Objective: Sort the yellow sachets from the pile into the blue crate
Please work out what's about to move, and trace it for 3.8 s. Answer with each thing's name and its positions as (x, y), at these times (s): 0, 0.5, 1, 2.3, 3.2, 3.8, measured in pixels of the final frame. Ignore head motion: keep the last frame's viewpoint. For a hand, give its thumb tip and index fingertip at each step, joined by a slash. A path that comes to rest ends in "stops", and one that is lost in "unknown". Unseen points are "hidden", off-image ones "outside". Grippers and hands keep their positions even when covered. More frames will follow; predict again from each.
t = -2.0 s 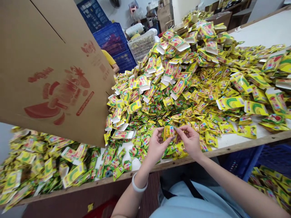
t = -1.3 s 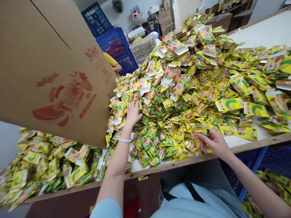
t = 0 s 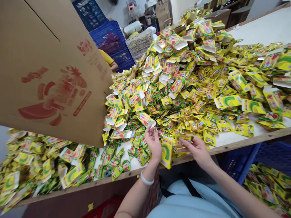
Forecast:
bunch of yellow and green sachets: (186, 140) (181, 144) (183, 146) hidden hidden hidden
small yellow printed carton: (166, 151) (166, 152) (166, 153) (170, 158) hidden hidden
right hand: (181, 141)/(180, 138) (177, 145)/(177, 142) (179, 147)/(180, 143) (178, 155)/(173, 156) (178, 120)/(182, 119) (166, 135)/(169, 138)

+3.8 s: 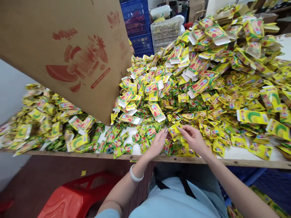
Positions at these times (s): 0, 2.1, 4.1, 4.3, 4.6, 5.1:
bunch of yellow and green sachets: (175, 130) (200, 130) hidden hidden hidden hidden
bunch of yellow and green sachets: hidden hidden (178, 134) (177, 135) (192, 133) (200, 125)
small yellow printed carton: (156, 112) (156, 112) (156, 112) (156, 112) (159, 114) (166, 118)
right hand: (179, 130)/(179, 134) (195, 133)/(194, 132) (179, 136)/(183, 136) (178, 142)/(179, 135) (191, 136)/(189, 137) (200, 130)/(199, 131)

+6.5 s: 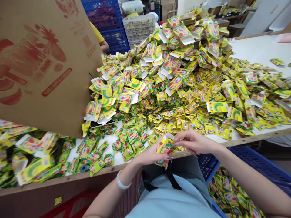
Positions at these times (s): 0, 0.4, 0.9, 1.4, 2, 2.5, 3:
small yellow printed carton: (164, 150) (174, 148) (278, 73) hidden hidden hidden hidden
small yellow printed carton: hidden hidden hidden (213, 97) (169, 113) stops
left hand: (172, 161)/(174, 144) (179, 164)/(178, 135) (176, 130)/(174, 114) (161, 130)/(162, 122) (162, 146)/(161, 136) (162, 125)/(162, 132) (173, 131)/(172, 133)
right hand: (173, 144)/(173, 148) (181, 153)/(177, 158) (278, 84)/(280, 85) (211, 109)/(209, 103) (195, 120)/(202, 127) (178, 125)/(182, 128) (176, 132)/(175, 130)

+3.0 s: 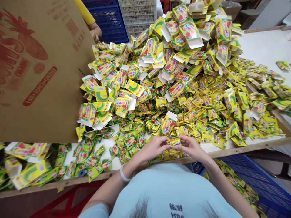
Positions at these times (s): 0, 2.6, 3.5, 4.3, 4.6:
left hand: (171, 144)/(171, 144) (169, 140)/(171, 130) (171, 138)/(174, 135) (200, 123)/(199, 125) (195, 130)/(193, 130)

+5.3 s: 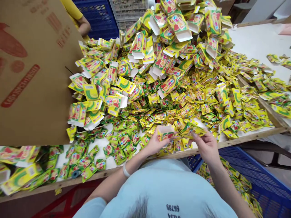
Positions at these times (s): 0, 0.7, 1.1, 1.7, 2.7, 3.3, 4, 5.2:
small yellow printed carton: (176, 143) (163, 149) (164, 152) (231, 103) hidden hidden hidden hidden
bunch of yellow and green sachets: (193, 129) (172, 143) hidden hidden hidden hidden hidden hidden
small yellow printed carton: (168, 85) (168, 85) (168, 85) (168, 85) (168, 85) (168, 85) (162, 133) (172, 148)
bunch of yellow and green sachets: hidden hidden hidden hidden (155, 133) (184, 119) (176, 122) hidden
right hand: (189, 135)/(187, 130) (175, 144)/(173, 149) (172, 153)/(171, 161) (207, 111)/(211, 106) (160, 133)/(164, 138) (183, 122)/(184, 125) (175, 127)/(175, 124) (176, 152)/(177, 159)

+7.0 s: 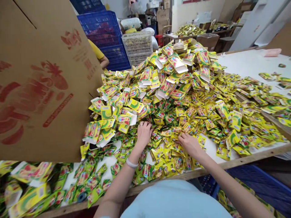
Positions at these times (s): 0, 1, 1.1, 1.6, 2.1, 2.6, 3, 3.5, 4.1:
bunch of yellow and green sachets: hidden (164, 138) (167, 136) (180, 137) (180, 125) (169, 130) (167, 139) hidden hidden
small yellow printed carton: hidden hidden hidden (125, 120) (147, 134) (157, 139) (160, 146) (168, 154) (256, 95)
left hand: (153, 128)/(153, 127) (157, 139)/(161, 132) (153, 138)/(156, 129) (130, 127)/(127, 119) (153, 140)/(150, 135) (166, 148)/(162, 139) (170, 156)/(162, 130) (174, 169)/(168, 138) (147, 142)/(145, 138)
right hand: (180, 140)/(181, 143) (162, 140)/(162, 137) (165, 139)/(163, 136) (179, 140)/(174, 137) (176, 129)/(174, 127) (169, 133)/(167, 130) (167, 142)/(162, 144) (172, 160)/(171, 170) (177, 130)/(171, 126)

